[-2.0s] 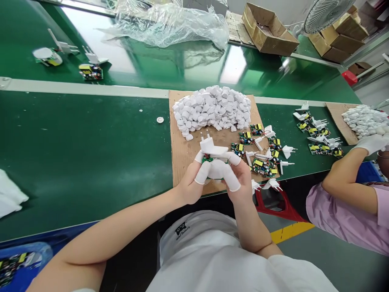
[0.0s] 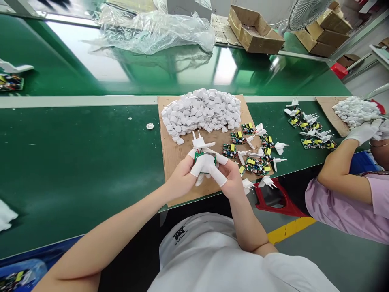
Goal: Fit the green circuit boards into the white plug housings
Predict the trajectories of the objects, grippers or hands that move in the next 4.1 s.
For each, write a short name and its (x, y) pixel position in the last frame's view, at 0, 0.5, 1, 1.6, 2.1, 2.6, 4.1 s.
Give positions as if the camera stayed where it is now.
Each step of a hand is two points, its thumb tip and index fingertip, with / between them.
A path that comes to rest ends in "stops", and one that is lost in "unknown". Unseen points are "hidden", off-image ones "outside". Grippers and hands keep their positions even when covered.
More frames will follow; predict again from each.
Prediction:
green circuit board with white plug: (205, 157) (214, 152) (174, 132) (154, 124) (186, 144) (192, 155) (198, 162)
flattened white putty pad: (206, 161) (213, 157) hidden hidden hidden hidden hidden
small white putty lump: hidden hidden hidden (188, 144) (211, 153) (202, 159) (194, 166)
left hand: (214, 158)/(212, 158) (214, 159)/(215, 148) (166, 120)/(174, 122) (135, 106)/(157, 113) (185, 145)/(183, 138) (193, 163)/(192, 146) (198, 159)/(197, 153)
right hand: (200, 168)/(197, 156) (208, 158)/(208, 146) (198, 148)/(190, 135) (190, 143)/(185, 140) (211, 155)/(203, 144) (196, 164)/(200, 165) (191, 176)/(199, 155)

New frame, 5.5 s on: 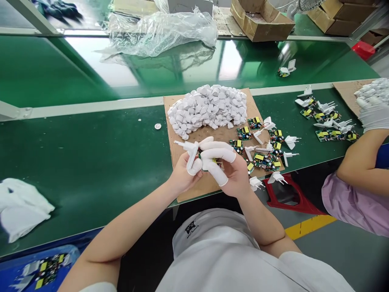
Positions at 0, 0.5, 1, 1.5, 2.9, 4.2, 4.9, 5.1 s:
green circuit board with white plug: (205, 158) (204, 157) (205, 163) (210, 162) (206, 167) (173, 77) stops
green circuit board with white plug: (255, 123) (255, 123) (255, 123) (255, 123) (255, 123) (255, 123) (258, 130) (225, 166)
small white putty lump: hidden (202, 160) (201, 164) (209, 166) (206, 168) hidden hidden hidden
right hand: (206, 164)/(200, 155) (204, 169)/(200, 152) (205, 175)/(205, 151) (210, 174)/(207, 160) (205, 177)/(202, 157) (259, 106)/(253, 102) (250, 129)/(262, 131) (222, 154)/(235, 156)

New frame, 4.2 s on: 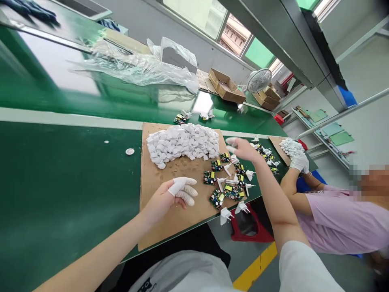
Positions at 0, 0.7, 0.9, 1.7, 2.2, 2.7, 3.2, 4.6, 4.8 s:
green circuit board with white plug: (226, 157) (229, 165) (201, 197) (184, 177) (184, 176) (188, 179) (185, 184) (186, 189) (186, 189)
left hand: (191, 178)/(196, 184) (198, 191)/(196, 177) (203, 203)/(203, 191) (174, 169)/(186, 159) (175, 171)/(186, 164) (186, 175)/(190, 172) (191, 180)/(194, 179) (192, 189)/(188, 182) (193, 189)/(189, 182)
right hand: (228, 145)/(224, 141) (223, 164)/(231, 166) (200, 185)/(212, 187) (203, 138)/(197, 133) (205, 143)/(198, 139) (207, 142)/(198, 137) (193, 190)/(186, 188) (189, 193)/(185, 186) (188, 192)/(185, 187)

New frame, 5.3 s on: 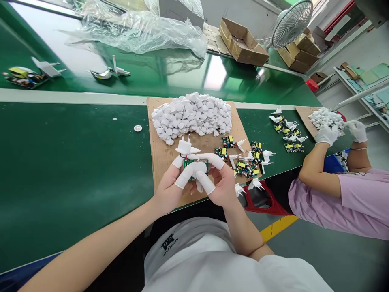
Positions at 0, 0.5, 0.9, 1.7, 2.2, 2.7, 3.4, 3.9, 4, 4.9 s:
left hand: (197, 164)/(200, 154) (201, 171)/(200, 164) (203, 166)/(205, 148) (200, 164)/(200, 156) (200, 173)/(205, 156) (196, 159)/(195, 149) (206, 170)/(202, 158) (199, 167)/(201, 147) (196, 164)/(199, 148) (206, 174)/(205, 159)
right hand: (191, 172)/(190, 159) (204, 167)/(192, 153) (196, 172)/(191, 155) (193, 163)/(192, 158) (202, 166)/(194, 164) (191, 171)/(187, 154) (196, 165)/(191, 160) (190, 177)/(190, 160) (189, 178)/(188, 160) (204, 170)/(197, 155)

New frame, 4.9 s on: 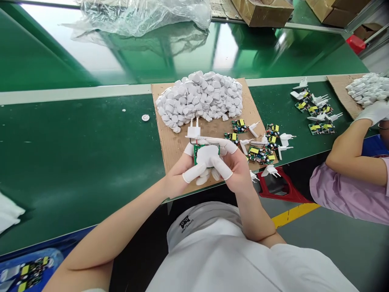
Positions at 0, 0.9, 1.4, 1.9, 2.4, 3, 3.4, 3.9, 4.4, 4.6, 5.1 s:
green circuit board with white plug: (206, 152) (203, 154) (197, 151) (195, 150) (203, 146) (202, 142) (200, 143) (199, 147) (199, 157) (198, 156) (197, 160)
flattened white putty pad: (208, 154) (205, 156) (200, 154) (199, 152) hidden hidden hidden hidden hidden hidden hidden
small white putty lump: hidden hidden hidden hidden hidden hidden (227, 94) (212, 146) (204, 170) (206, 169) (202, 168)
left hand: (211, 161)/(212, 146) (207, 158)/(208, 149) (202, 148)/(206, 138) (195, 142)/(198, 135) (199, 136)/(206, 134) (193, 139)/(207, 125) (194, 142)/(201, 133) (203, 153)/(203, 133) (207, 170)/(205, 144) (207, 165)/(208, 144) (205, 165)/(208, 147)
right hand: (209, 157)/(203, 142) (205, 155)/(201, 145) (198, 157)/(194, 143) (195, 160)/(192, 140) (210, 145)/(200, 128) (222, 88)/(216, 72) (224, 92)/(222, 88) (211, 144)/(209, 137) (209, 173)/(203, 171) (206, 175)/(205, 164) (201, 180)/(196, 159)

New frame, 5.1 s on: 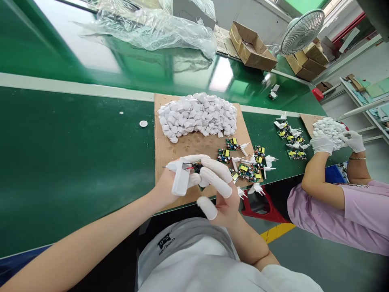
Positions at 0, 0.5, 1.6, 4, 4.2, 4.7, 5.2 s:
green circuit board with white plug: (197, 172) (205, 184) (205, 185) (202, 184) (200, 187) (224, 151) (237, 97)
small white putty lump: (202, 181) (202, 185) (199, 187) (195, 186) (191, 189) (225, 150) hidden
left hand: (204, 178)/(206, 160) (196, 181)/(191, 176) unknown
right hand: (199, 193)/(201, 172) (193, 196)/(203, 169) (192, 203)/(201, 173) (192, 202)/(201, 171) (189, 203)/(197, 174) (239, 148)/(219, 130) (231, 82)/(234, 81)

